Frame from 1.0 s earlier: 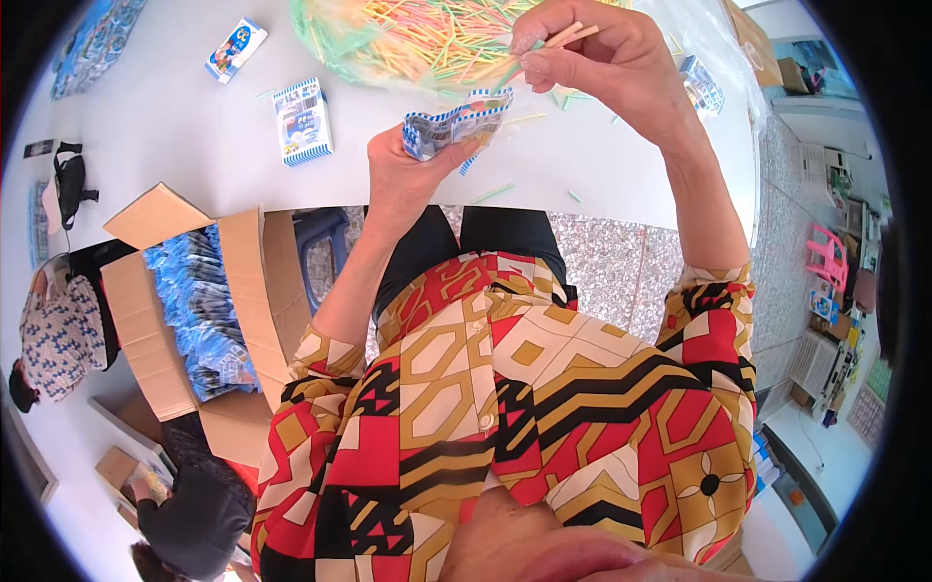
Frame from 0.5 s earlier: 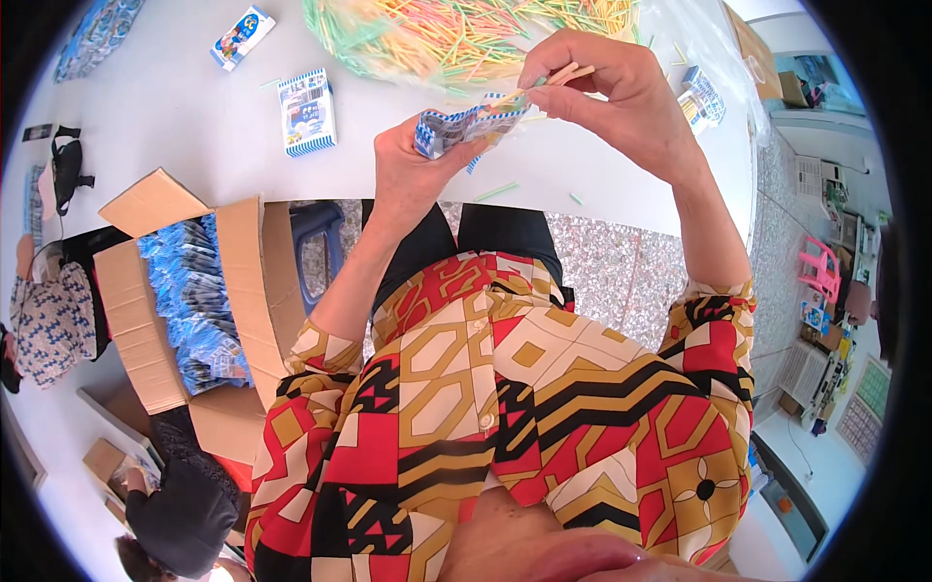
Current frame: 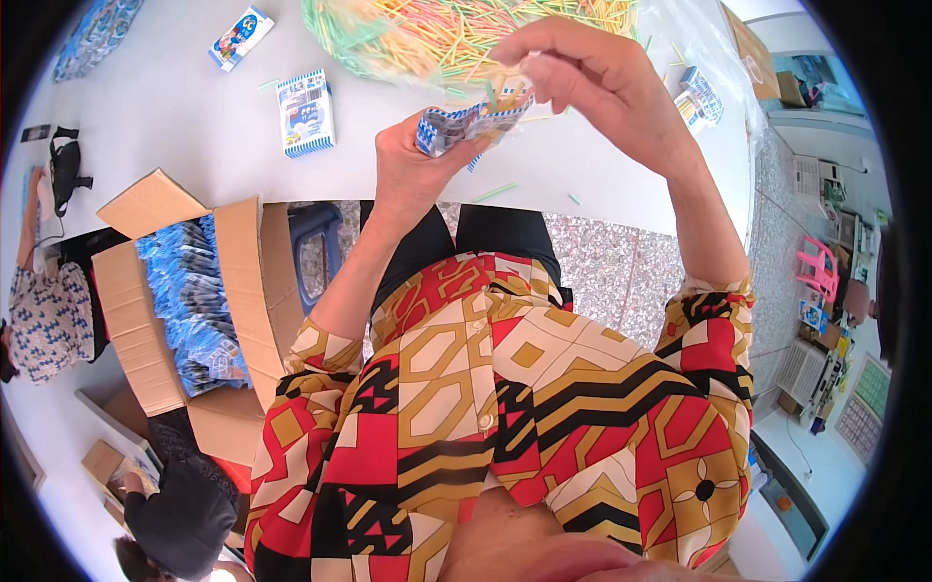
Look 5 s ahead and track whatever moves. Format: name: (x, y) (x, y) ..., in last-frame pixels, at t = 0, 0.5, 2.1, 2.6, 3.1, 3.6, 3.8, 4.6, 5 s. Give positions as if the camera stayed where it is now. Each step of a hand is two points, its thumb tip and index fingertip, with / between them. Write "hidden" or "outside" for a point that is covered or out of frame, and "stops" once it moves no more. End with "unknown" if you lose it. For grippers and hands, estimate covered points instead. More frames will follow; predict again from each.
blue and white striped candy pouch: (495, 113) (512, 116) (672, 119) (716, 118) (678, 129) (683, 113) (683, 111) (687, 119) (687, 119)
stack of empty blue and white pouches: (441, 131) (444, 119) (426, 131) (435, 128) (438, 128) (438, 127) (442, 129) (472, 123) (471, 133)
left hand: (481, 142)/(471, 132) (489, 141)/(485, 126) (437, 118)/(443, 115) (448, 116)/(453, 114) (452, 114)/(459, 114) (450, 114)/(457, 114) (456, 113)/(463, 114) (487, 114)/(493, 113) (486, 125)/(495, 122)
right hand: (527, 79)/(502, 70) (546, 107)/(531, 94) (697, 118)/(709, 116) (719, 127)/(720, 123) (694, 126)/(694, 121) (692, 123)/(694, 119) (691, 127)/(694, 123) (625, 92)/(626, 74) (493, 111)/(499, 109)

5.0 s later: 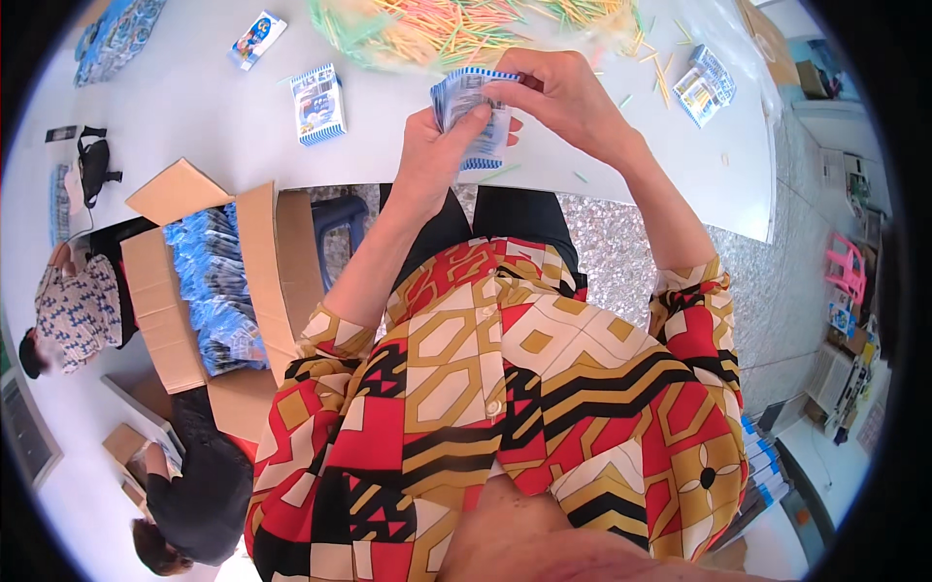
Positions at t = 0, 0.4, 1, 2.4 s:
stack of empty blue and white pouches: (472, 115) (465, 121) (450, 122) (437, 127)
left hand: (486, 106)/(497, 104) (476, 119)/(481, 107) (473, 130)/(473, 110) (466, 140)/(461, 114)
right hand: (492, 92)/(499, 91) (490, 86)/(487, 82) (486, 100)/(477, 85) (497, 117)/(485, 100)

